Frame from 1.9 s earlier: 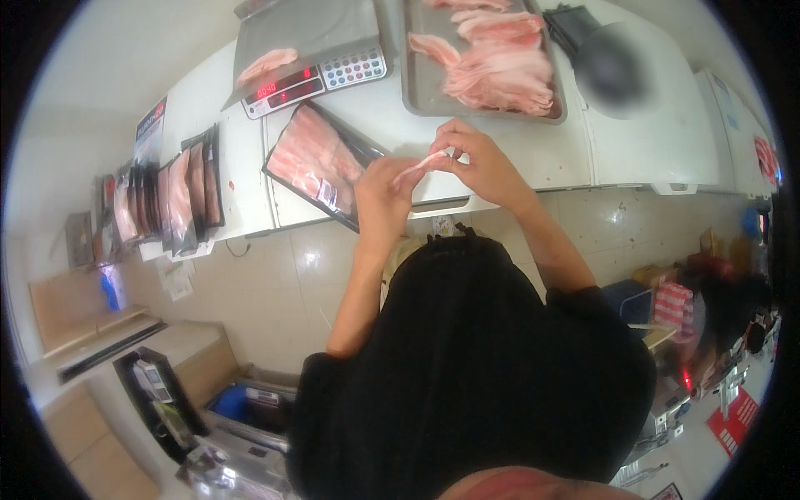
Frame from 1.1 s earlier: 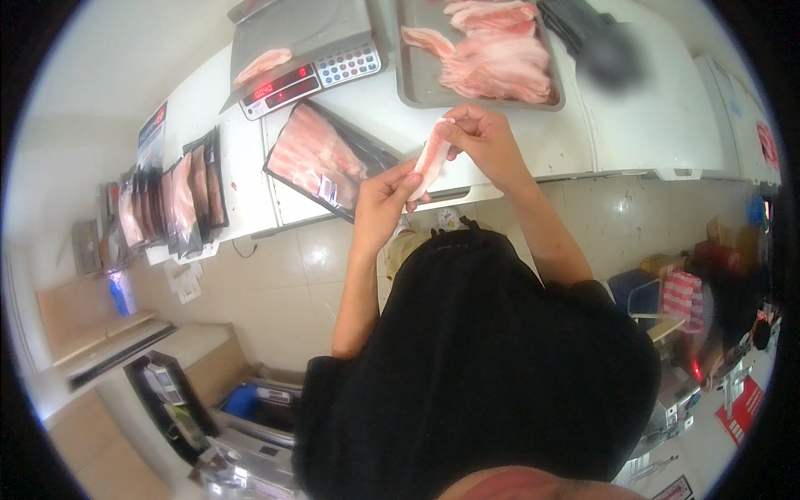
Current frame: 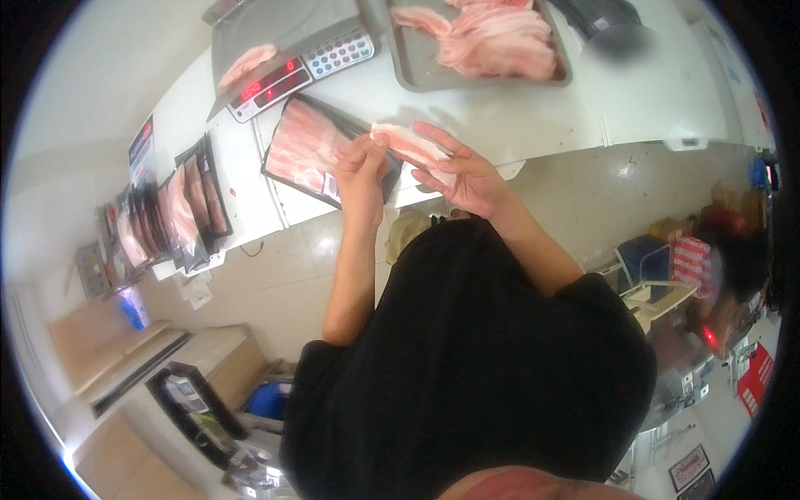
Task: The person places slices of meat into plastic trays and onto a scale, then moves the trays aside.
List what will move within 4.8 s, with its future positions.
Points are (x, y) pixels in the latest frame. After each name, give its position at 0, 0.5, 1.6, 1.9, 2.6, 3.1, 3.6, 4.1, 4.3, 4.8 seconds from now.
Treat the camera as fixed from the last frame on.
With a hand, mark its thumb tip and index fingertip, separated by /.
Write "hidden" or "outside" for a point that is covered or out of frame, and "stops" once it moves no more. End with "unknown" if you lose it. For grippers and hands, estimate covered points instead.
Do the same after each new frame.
black and clear meat pouch: (318, 151) (318, 153) (330, 152) (334, 153) (323, 153) stops
pork belly slice: (412, 147) (408, 187) (332, 151) (335, 153) hidden hidden hidden hidden hidden hidden
pork belly slice: hidden hidden hidden hidden hidden (278, 48) (283, 48) (261, 44) (236, 11) (366, 126)
left hand: (375, 138)/(386, 139) (393, 192)/(383, 194) (315, 157)/(310, 152) (315, 156)/(308, 150) (285, 190)/(278, 186) (278, 187)/(276, 186) (283, 184)/(280, 185) (283, 181)/(282, 184) (278, 179)/(279, 181) (371, 134)/(380, 116)
right hand: (440, 163)/(413, 128) (423, 194)/(408, 174) (362, 162)/(364, 148) (368, 173)/(375, 163) (374, 57)/(373, 43) (277, 52)/(276, 32) (276, 57)/(285, 40) (262, 48)/(273, 33) (252, 27)/(264, 16) (380, 120)/(346, 108)

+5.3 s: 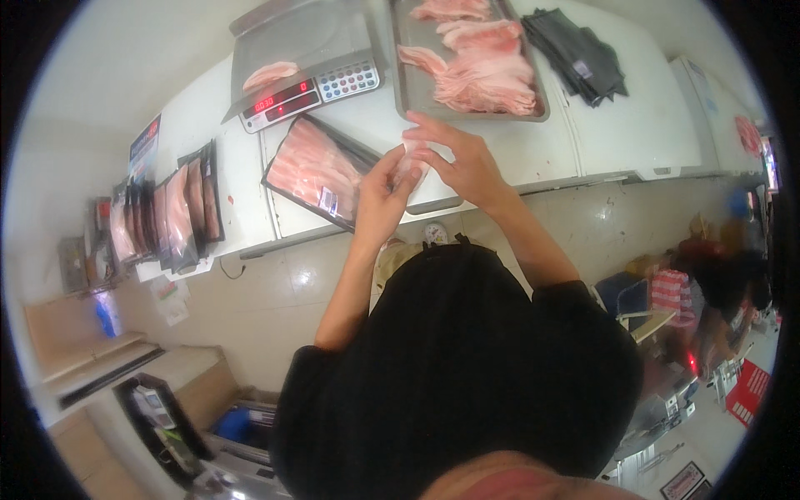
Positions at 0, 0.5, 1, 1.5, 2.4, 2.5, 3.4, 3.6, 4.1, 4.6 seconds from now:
pork belly slice: (409, 160) (411, 178) (412, 187) (415, 183) (426, 163) (428, 164) (429, 191) (413, 212) (336, 173) (324, 162)
left hand: (419, 172)/(409, 147) (417, 183)/(404, 170) (424, 196)/(415, 175) (414, 193)/(405, 179) (419, 192)/(419, 174) (422, 198)/(416, 171) (365, 193)/(356, 191) (382, 202)/(373, 204) (352, 193)/(353, 188) (317, 171)/(316, 162)
right hand: (422, 153)/(411, 119) (432, 162)/(424, 158) (433, 173)/(419, 161) (430, 176)/(429, 168) (430, 140)/(423, 139) (431, 143)/(425, 142) (452, 210)/(434, 181) (434, 227)/(418, 203) (341, 175)/(333, 159) (353, 178)/(355, 165)

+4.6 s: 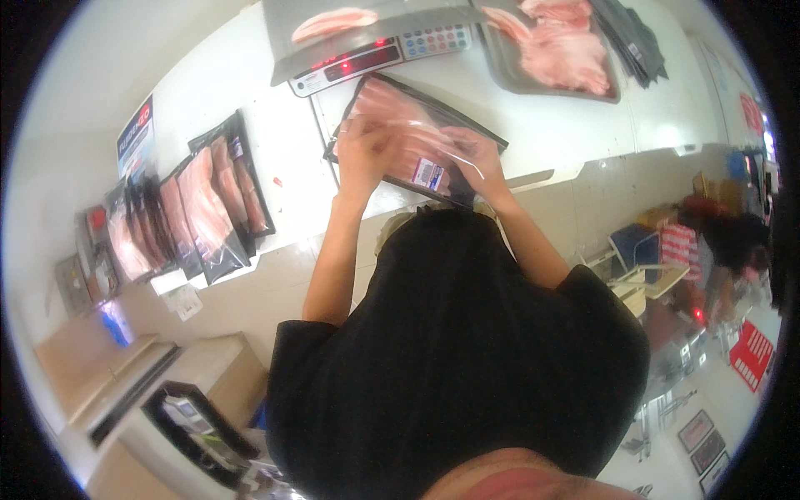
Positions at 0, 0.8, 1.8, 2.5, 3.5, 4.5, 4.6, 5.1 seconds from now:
pork belly slice: (334, 25) (334, 25) (334, 25) (334, 25) (333, 16) (387, 128) (407, 122) (530, 148)
small pork belly slice: hidden hidden hidden hidden (349, 14) (404, 118) (419, 114) (505, 137)
left hand: (395, 138)/(394, 128) (382, 136)/(383, 124) (325, 149)/(322, 132) (346, 178)/(341, 172) (342, 177)/(340, 176) (395, 135)/(394, 114) (417, 131)/(416, 113) (518, 140)/(512, 115)
right hand: (443, 147)/(439, 131) (458, 158)/(460, 146) (472, 162)/(464, 144) (401, 17)/outside (334, 23)/(339, 3) (422, 133)/(413, 125) (440, 126)/(437, 109) (545, 129)/(545, 110)

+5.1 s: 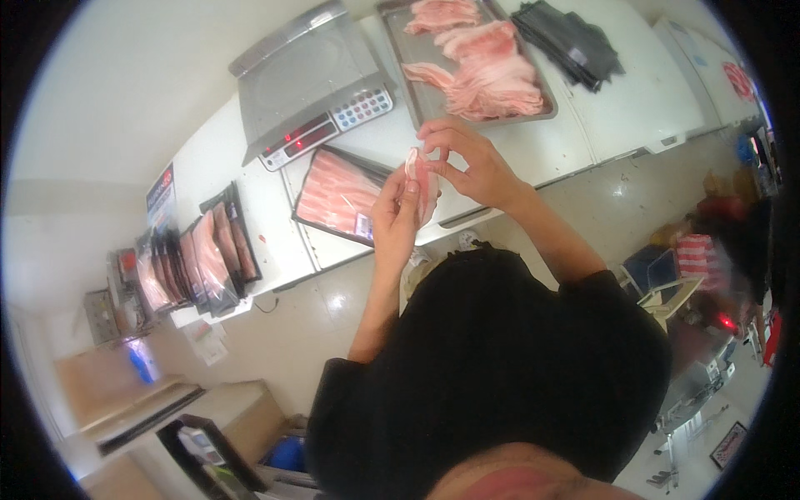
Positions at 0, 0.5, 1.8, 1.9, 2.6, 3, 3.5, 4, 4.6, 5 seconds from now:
pork belly slice: (420, 187) (481, 216) (363, 233) (364, 227) (469, 185) (464, 182) (465, 197) (480, 198) (499, 191) (475, 186)
small pork belly slice: (428, 182) (480, 201) (331, 81) stops
left hand: (415, 183)/(415, 162) (475, 199)/(479, 184) (334, 220)/(337, 203) (338, 217)/(341, 199) (465, 181)/(455, 161) (472, 186)/(459, 172) (470, 207)/(462, 186) (468, 207)/(462, 199) (487, 213)/(488, 197) (474, 188)/(470, 183)
right hand: (431, 167)/(424, 150) (494, 189)/(487, 178) (364, 160)/(339, 134) (379, 190)/(350, 164) (473, 169)/(465, 152) (477, 167)/(474, 161) (484, 189)/(473, 181) (494, 185)/(490, 180) (508, 171)/(501, 173) (484, 183)/(476, 171)

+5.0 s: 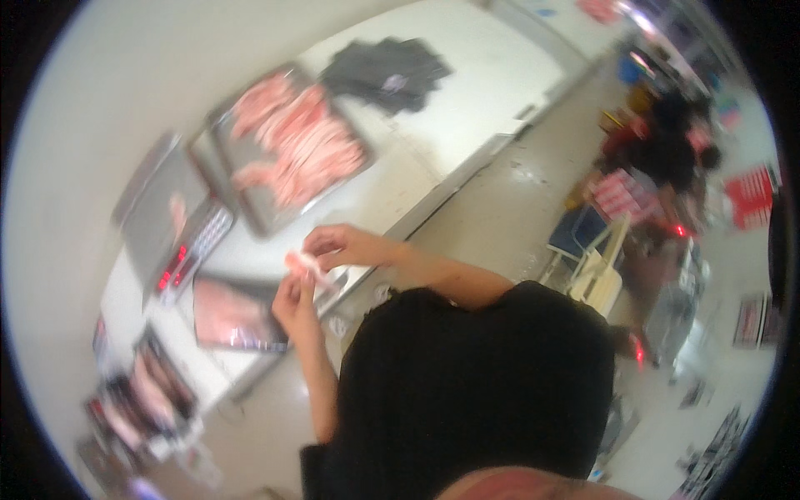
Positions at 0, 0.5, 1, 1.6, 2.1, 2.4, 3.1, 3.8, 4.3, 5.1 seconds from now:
pork belly slice: (309, 271) (294, 290) (317, 311) (248, 306) (232, 297) (237, 299) (241, 299) hidden hidden hidden
small pork belly slice: (178, 214) (178, 214) (178, 214) (178, 214) (178, 214) (178, 214) (178, 214) (195, 194) (168, 217) (301, 249)
left hand: (309, 274)/(307, 268) (272, 296)/(283, 296) (283, 320)/(280, 325) (270, 324)/(267, 323) (222, 305)/(220, 296) (226, 305)/(222, 297) (224, 304)/(222, 298) (219, 374)/(215, 371) (216, 371)/(213, 369) (305, 244)/(303, 226)
right hand: (316, 265)/(307, 255) (314, 281)/(292, 281) (331, 311)/(310, 305) (242, 297)/(235, 288) (249, 295)/(249, 284) (258, 297)/(261, 291) (279, 302)/(273, 295) (192, 186)/(186, 176) (162, 195)/(160, 190) (312, 230)/(302, 218)

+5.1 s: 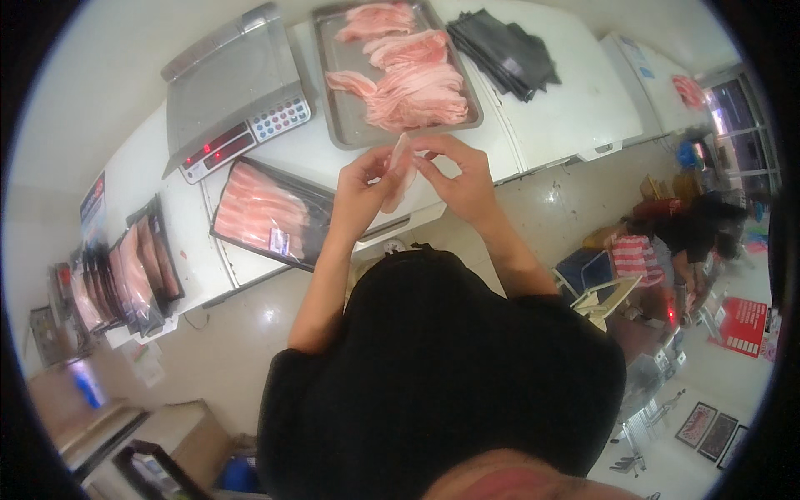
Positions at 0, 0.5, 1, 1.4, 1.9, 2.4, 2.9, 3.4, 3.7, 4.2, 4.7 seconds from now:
small pork belly slice: (399, 171) (404, 185) (395, 205) (399, 198) (403, 203) (388, 176) (360, 196) (381, 233) (326, 229) (290, 197) (278, 193)
left hand: (401, 169)/(403, 151) (418, 189)/(402, 167) (399, 214)/(391, 193) (395, 206)/(392, 197) (406, 238)/(404, 205) (381, 175)/(379, 165) (331, 197)/(335, 195) (327, 231)/(312, 241) (329, 226)/(326, 230) (314, 228)/(308, 229) (271, 208)/(269, 186)
right hand: (419, 158)/(417, 142) (416, 173)/(409, 159) (414, 191)/(403, 184) (416, 187)/(413, 181) (415, 175)/(405, 180) (412, 135)/(375, 134) (390, 188)/(347, 189) (395, 239)/(374, 222) (338, 225)/(316, 214) (290, 199)/(274, 183) (300, 194)/(280, 188)

